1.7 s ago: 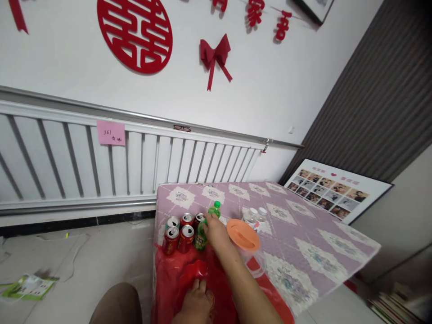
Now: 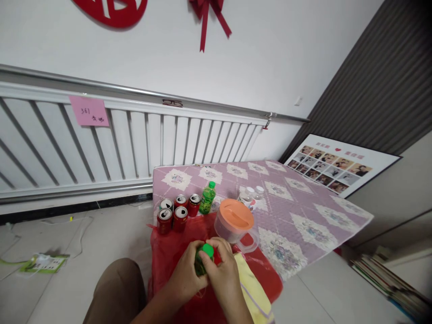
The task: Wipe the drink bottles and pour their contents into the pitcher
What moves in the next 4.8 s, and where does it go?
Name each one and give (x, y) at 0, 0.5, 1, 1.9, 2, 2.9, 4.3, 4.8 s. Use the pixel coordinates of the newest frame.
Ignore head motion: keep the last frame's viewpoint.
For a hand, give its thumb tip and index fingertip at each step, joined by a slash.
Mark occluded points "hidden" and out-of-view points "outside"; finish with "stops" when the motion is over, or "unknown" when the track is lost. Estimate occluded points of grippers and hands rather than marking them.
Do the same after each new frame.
left hand: (208, 271)/(205, 246) (208, 271)/(204, 245) (208, 270)/(204, 245) (207, 270)/(204, 244) (207, 271)/(204, 244) (208, 271)/(204, 245) (208, 271)/(204, 241) (197, 269)/(191, 238)
right hand: (204, 251)/(205, 245) (206, 251)/(209, 247) (205, 251)/(209, 245) (203, 253)/(210, 242) (204, 253)/(208, 245) (203, 254)/(211, 237) (206, 257)/(210, 241) (235, 256)/(228, 261)

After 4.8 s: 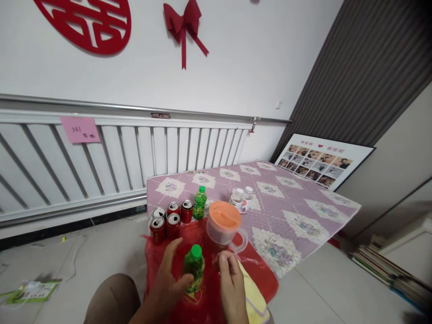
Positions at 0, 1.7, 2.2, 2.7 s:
green plastic drink bottle: (194, 270) (194, 261) stops
left hand: (187, 271)/(181, 241) (196, 273)/(199, 249) unknown
right hand: (221, 252)/(216, 259) (195, 257)/(200, 243) (194, 256)/(203, 234) (194, 256)/(201, 238)

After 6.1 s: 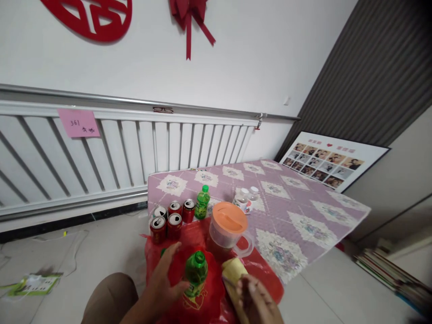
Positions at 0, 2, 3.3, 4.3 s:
green plastic drink bottle: (196, 274) (201, 269) stops
clear pitcher with orange lid: (227, 230) hidden (231, 270) (227, 271)
left hand: (182, 278)/(178, 244) (203, 285)/(198, 250) stops

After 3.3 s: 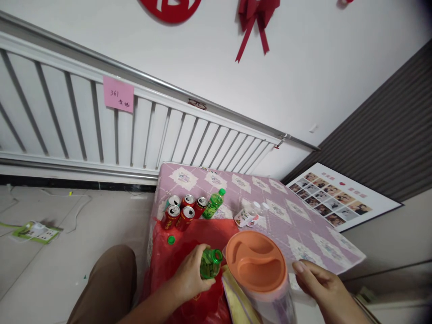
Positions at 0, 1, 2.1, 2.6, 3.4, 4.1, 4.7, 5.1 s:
right hand: (291, 260)/(299, 283) (287, 259)/(297, 283) (285, 257)/(295, 280) (284, 256)/(296, 278) (282, 254)/(293, 277) unknown

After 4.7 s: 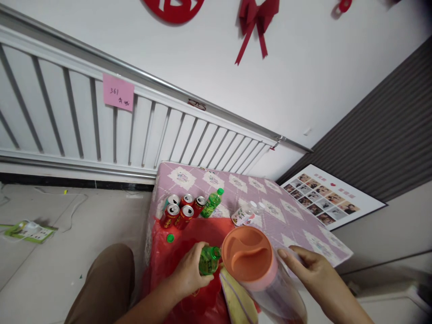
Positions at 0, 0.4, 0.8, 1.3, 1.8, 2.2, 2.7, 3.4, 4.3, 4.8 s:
right hand: (277, 249)/(286, 270) (277, 248)/(290, 271) (277, 248)/(296, 270) (277, 249)/(295, 271) (278, 248)/(299, 269) stops

